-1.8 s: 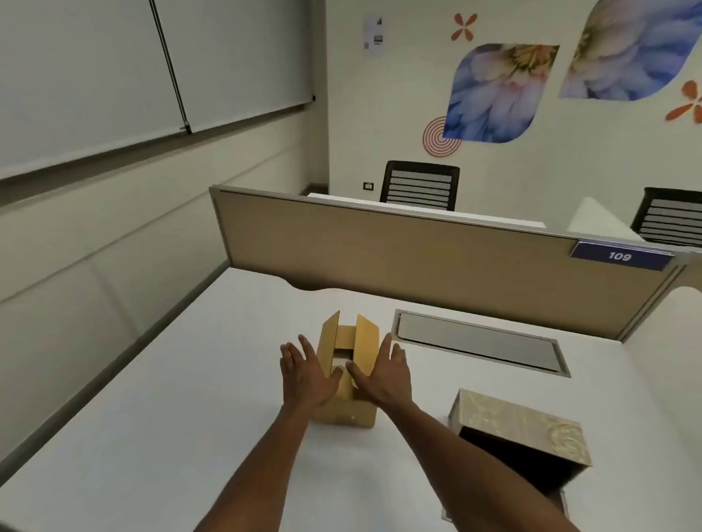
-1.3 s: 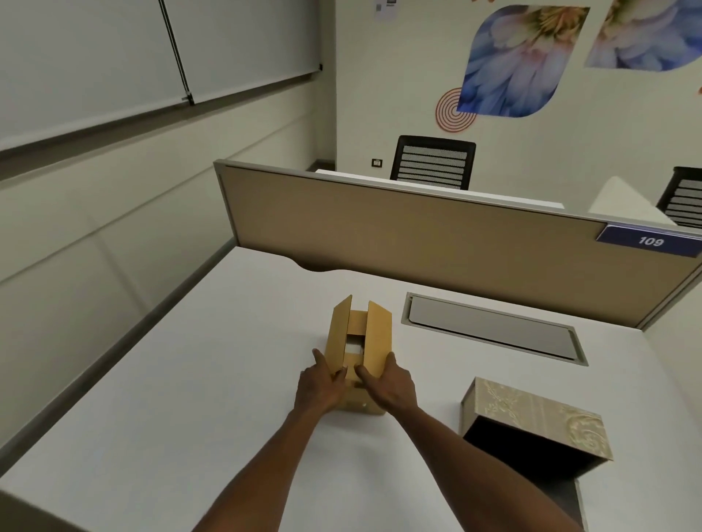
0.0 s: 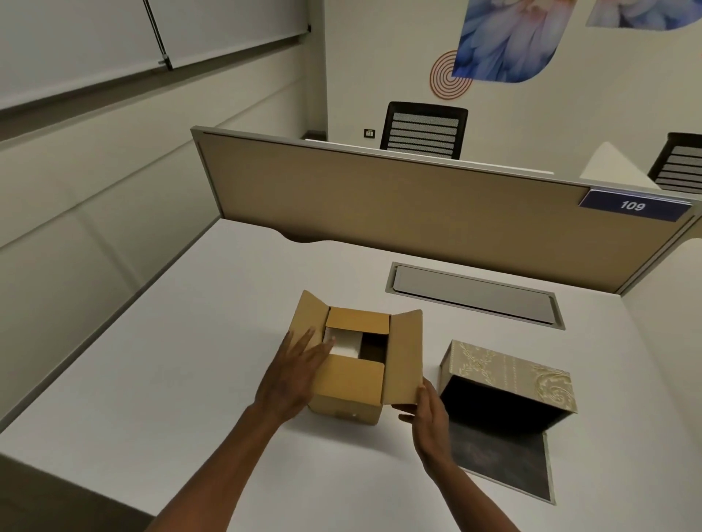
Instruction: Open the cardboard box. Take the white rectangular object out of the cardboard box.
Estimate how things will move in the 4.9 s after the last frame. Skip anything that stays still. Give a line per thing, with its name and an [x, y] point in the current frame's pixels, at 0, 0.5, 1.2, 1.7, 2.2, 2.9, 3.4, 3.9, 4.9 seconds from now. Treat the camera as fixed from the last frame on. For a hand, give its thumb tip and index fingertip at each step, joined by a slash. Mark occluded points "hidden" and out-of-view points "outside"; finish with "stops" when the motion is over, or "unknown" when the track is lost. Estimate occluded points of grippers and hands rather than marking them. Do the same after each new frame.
white stack of tissues: [346, 346] [346, 346] [346, 346] [346, 346] [346, 346] [335, 356] stops
left hand: [305, 368]/[330, 333] [334, 390]/[329, 353] [336, 410]/[310, 349] stops
right hand: [421, 387]/[414, 376] [408, 400]/[390, 374] [374, 345]/[367, 297] [373, 340]/[369, 307] [366, 323]/[379, 300] [333, 335]/[347, 354] [332, 333]/[346, 351] [335, 326]/[346, 351] [327, 343]/[342, 354]

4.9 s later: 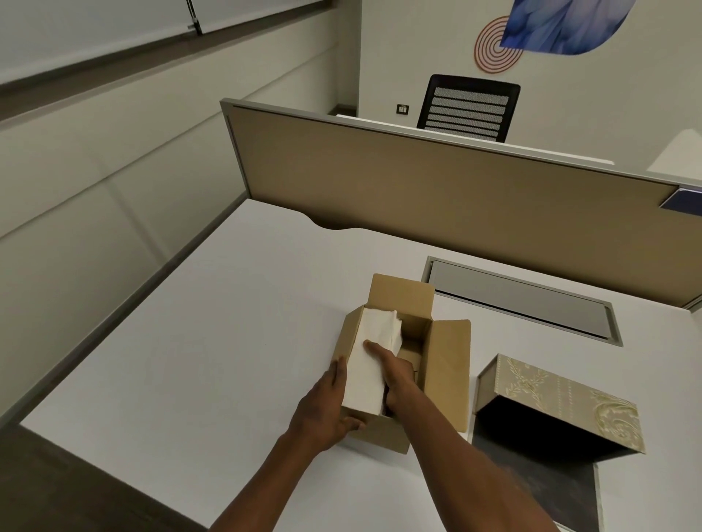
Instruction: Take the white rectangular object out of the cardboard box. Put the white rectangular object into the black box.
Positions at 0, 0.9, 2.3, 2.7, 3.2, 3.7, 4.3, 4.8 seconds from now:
brown cardboard box: [399, 367] [375, 367] stops
white stack of tissues: [371, 361] [415, 352] [554, 480] [643, 510] [641, 527] [628, 504] [633, 501] [641, 498]
left hand: [366, 418]/[344, 353] [394, 324]/[406, 328] [519, 447]/[503, 438] [555, 442]/[540, 456] [547, 481]/[525, 465] [528, 459]/[499, 431] [511, 418]/[490, 422] [503, 409]/[471, 409]
right hand: [360, 347]/[374, 358] [427, 326]/[402, 323] [541, 431]/[521, 420] [624, 455]/[608, 457] [610, 502]/[605, 495] [616, 485]/[600, 503] [629, 480]/[606, 476] [631, 481]/[611, 477]

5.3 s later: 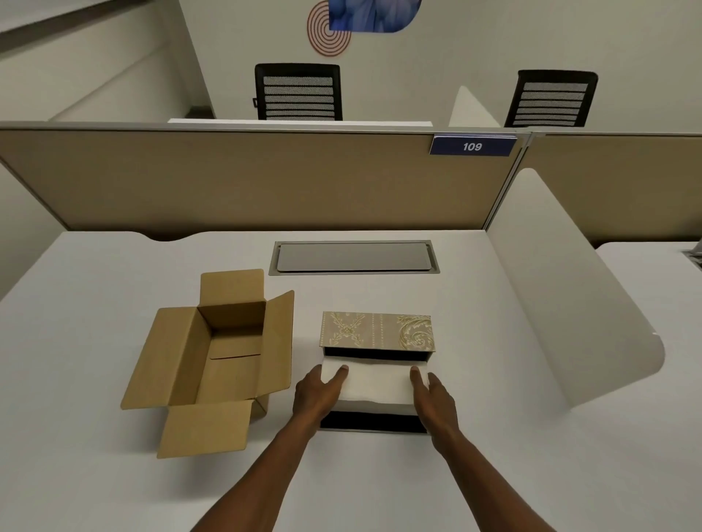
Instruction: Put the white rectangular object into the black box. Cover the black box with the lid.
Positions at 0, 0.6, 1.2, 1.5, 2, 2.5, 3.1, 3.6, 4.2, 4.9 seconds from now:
white stack of tissues: [375, 387] [375, 387] [378, 386] [378, 391] [382, 408] [382, 408] [382, 408] [382, 408] hidden hidden
patterned tissue box with black interior and hinged lid: [377, 338] [377, 338] [377, 338] [374, 338] [373, 345] [376, 366] [376, 368] [376, 372] [373, 382] [377, 392]
left hand: [342, 364]/[328, 366] [345, 366]/[330, 373] [377, 406]/[377, 376] [386, 433]/[387, 394] [384, 430]/[388, 384] [386, 435]/[387, 386] [386, 436]/[383, 383] [385, 439]/[383, 387] [384, 488]/[374, 432] [363, 431]/[363, 420]
right hand: [417, 369]/[429, 372] [418, 374]/[422, 376] [431, 356]/[445, 348] [383, 331]/[391, 300] [362, 340]/[375, 320] [360, 367]/[368, 340] [358, 368]/[369, 349] [357, 372]/[366, 357] [356, 397]/[375, 373] [357, 417]/[367, 372]

